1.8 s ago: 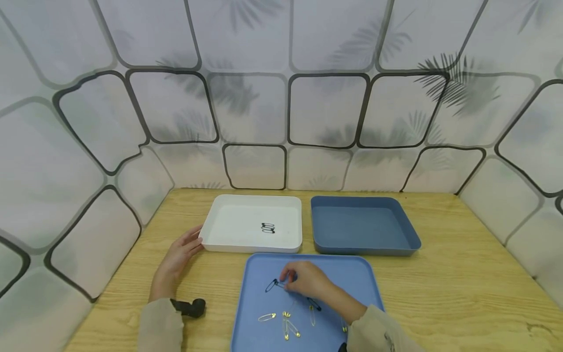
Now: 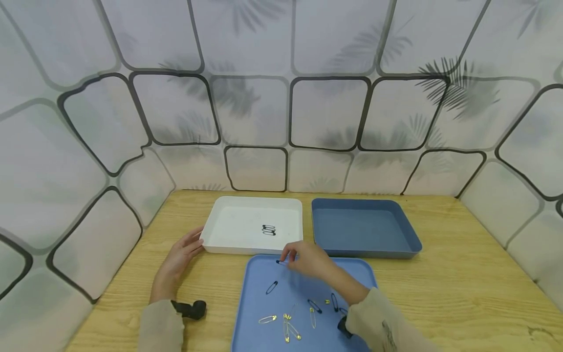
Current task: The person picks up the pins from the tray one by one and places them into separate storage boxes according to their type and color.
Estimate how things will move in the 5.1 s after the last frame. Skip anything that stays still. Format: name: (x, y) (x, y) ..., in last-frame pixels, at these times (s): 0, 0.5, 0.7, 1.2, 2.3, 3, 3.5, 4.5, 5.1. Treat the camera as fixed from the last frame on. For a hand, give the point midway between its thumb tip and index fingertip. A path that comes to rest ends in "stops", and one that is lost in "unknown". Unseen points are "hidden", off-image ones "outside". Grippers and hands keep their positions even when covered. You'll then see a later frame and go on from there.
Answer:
black safety pin: (282, 262) (281, 244) (279, 239) (271, 230) stops
right hand: (285, 263) (282, 246) (281, 241) (273, 232) (271, 229) (271, 228) (270, 232) (266, 276) (270, 285)

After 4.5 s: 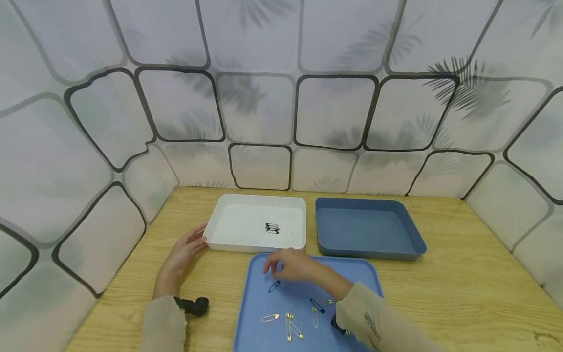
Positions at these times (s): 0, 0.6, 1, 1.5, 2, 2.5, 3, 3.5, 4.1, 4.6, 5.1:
black safety pin: (274, 286) (274, 286) (272, 284) (272, 283) (271, 272) (273, 254) (273, 238) stops
right hand: (270, 275) (273, 283) (273, 283) (273, 283) (273, 272) (273, 254) (274, 238) (274, 233) stops

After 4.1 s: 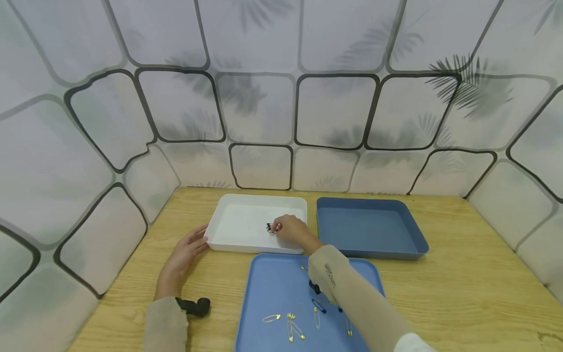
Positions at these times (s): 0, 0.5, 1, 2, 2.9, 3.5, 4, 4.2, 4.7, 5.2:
right hand: (276, 233) (275, 236) (275, 233) (287, 251) (344, 294) (353, 306) (350, 312) stops

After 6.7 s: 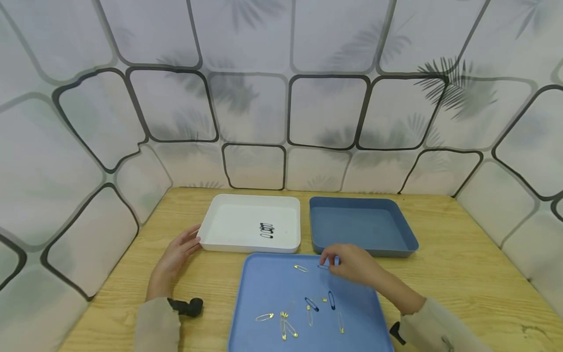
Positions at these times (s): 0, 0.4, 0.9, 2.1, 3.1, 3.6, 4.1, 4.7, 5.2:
black safety pin: (325, 267) (311, 256) (302, 246) (271, 229) (266, 231) stops
right hand: (325, 266) (312, 256) (303, 246) (272, 228) (266, 232) (265, 227) (272, 226) (289, 246) (309, 263)

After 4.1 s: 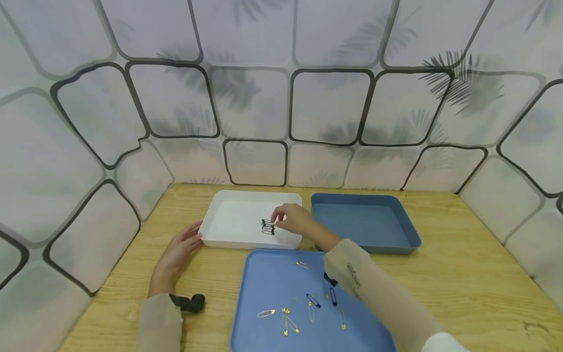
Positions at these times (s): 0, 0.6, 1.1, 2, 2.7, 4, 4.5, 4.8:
black safety pin: (333, 296) (333, 296) (333, 296) (333, 296) (334, 298) (332, 291) (337, 285) (337, 284)
right hand: (274, 223) (291, 243) (311, 260) (331, 284) (333, 290) (336, 289) (340, 284) (340, 284)

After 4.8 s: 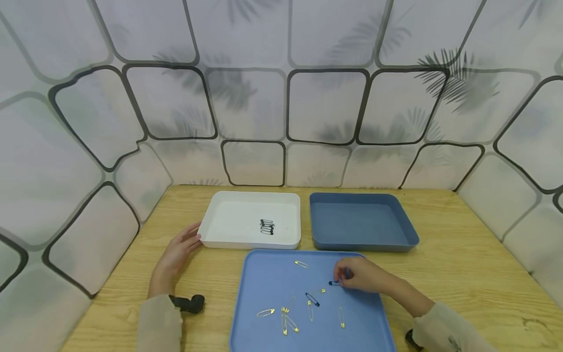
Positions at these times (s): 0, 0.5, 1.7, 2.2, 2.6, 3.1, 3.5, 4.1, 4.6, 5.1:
black safety pin: (335, 283) (333, 274) (303, 241) (288, 232) (279, 229) (272, 227) (268, 227) stops
right hand: (338, 283) (337, 274) (305, 241) (290, 231) (282, 229) (274, 228) (271, 227) (268, 229) (270, 227) (273, 227)

